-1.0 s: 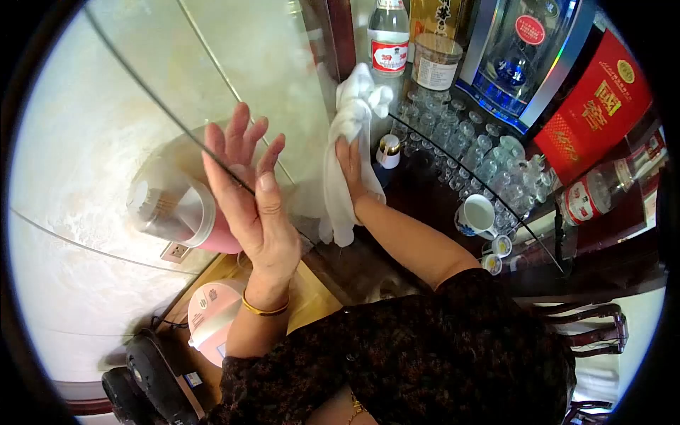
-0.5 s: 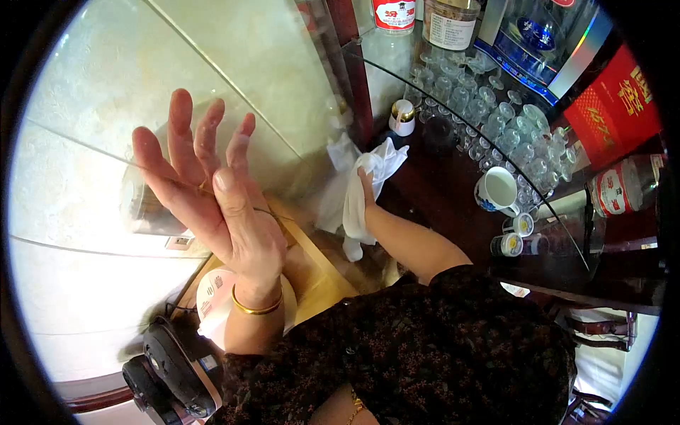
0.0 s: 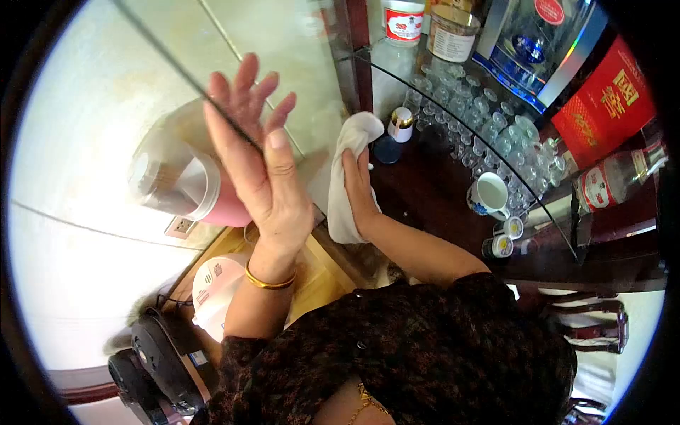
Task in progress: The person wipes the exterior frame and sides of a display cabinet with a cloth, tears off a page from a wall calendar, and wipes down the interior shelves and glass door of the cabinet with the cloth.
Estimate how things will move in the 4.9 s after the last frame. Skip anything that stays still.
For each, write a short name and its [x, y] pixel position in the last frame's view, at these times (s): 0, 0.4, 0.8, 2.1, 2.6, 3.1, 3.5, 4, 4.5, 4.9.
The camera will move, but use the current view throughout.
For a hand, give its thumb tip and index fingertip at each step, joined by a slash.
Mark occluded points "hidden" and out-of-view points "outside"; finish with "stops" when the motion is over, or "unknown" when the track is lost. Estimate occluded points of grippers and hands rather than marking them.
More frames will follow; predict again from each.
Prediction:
white cloth: [348, 175] [379, 86] [395, 124] [403, 225] hidden hidden hidden hidden hidden hidden
glass cabinet door: [266, 106] [373, 57] [371, 111] outside hidden hidden hidden hidden hidden hidden
left hand: [278, 127]/[209, 77] [303, 182]/[352, 83] [289, 162]/[313, 97] [398, 205]/[389, 149] unknown

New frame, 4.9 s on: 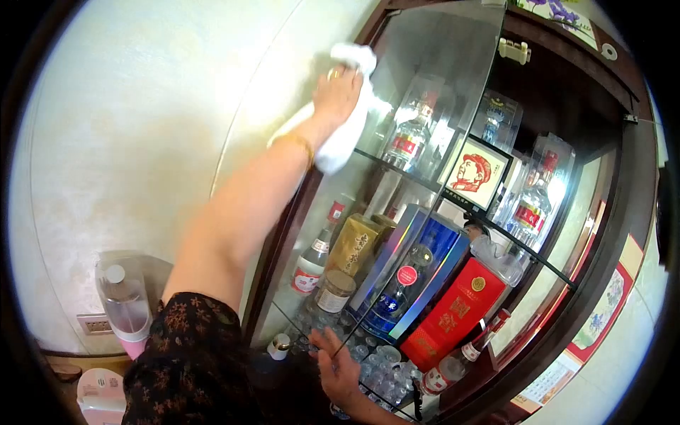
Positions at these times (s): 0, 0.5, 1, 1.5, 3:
white cloth: [342, 117] [301, 301] [449, 293] [416, 51] [332, 208]
glass cabinet door: [377, 186] [363, 189] [357, 188] [342, 182] [333, 207]
left hand: [358, 79]/[354, 78] [308, 275]/[307, 262] [376, 320]/[396, 275] [341, 287]/[344, 238] [344, 294]/[347, 244]
right hand: [322, 353]/[327, 330] [312, 358]/[324, 332] [442, 256]/[424, 212] [433, 0]/outside [370, 165]/[352, 144]

